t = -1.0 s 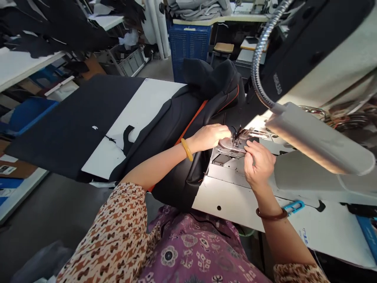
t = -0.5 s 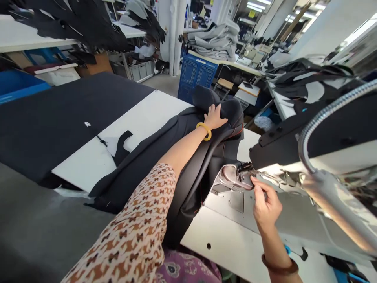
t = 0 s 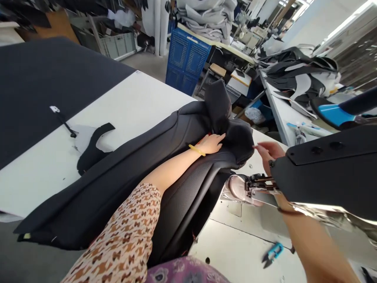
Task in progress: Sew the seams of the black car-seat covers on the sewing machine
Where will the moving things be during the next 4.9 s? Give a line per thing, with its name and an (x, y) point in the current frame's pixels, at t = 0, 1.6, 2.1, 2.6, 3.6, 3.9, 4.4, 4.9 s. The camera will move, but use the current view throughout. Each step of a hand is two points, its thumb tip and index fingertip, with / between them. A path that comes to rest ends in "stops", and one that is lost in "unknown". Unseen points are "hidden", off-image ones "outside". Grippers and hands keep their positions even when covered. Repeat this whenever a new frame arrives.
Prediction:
black car-seat cover: (165, 169) (175, 175) (174, 176) (167, 174) (169, 175) stops
blue thread snips: (273, 254) (273, 254) (273, 254) (272, 255) (231, 148) (230, 149) (242, 149) (218, 135)
left hand: (220, 144)/(225, 135) (215, 138)/(217, 138) (220, 135)/(215, 141) (216, 141)/(217, 141) (217, 141)/(218, 134) (216, 141)/(217, 133) (219, 142)/(219, 140) (214, 146)/(219, 141)
right hand: (253, 141)/(252, 141) (250, 130)/(248, 128) unknown

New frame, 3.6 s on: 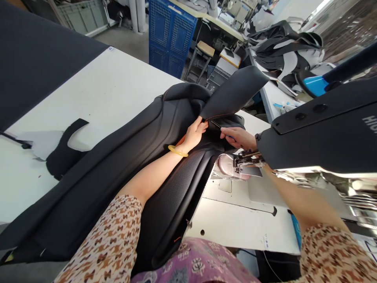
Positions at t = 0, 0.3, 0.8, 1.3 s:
blue thread snips: (220, 129) (219, 130) (230, 128) (206, 117)
right hand: (221, 128)/(223, 138) (214, 125)/(219, 134) (223, 119)/(225, 125) (210, 121)/(210, 117)

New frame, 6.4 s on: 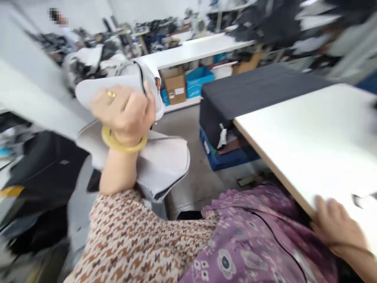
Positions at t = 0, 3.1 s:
grey and black seat cover with orange stripe: (141, 145) (337, 171)
right hand: (314, 215)/(315, 197) outside

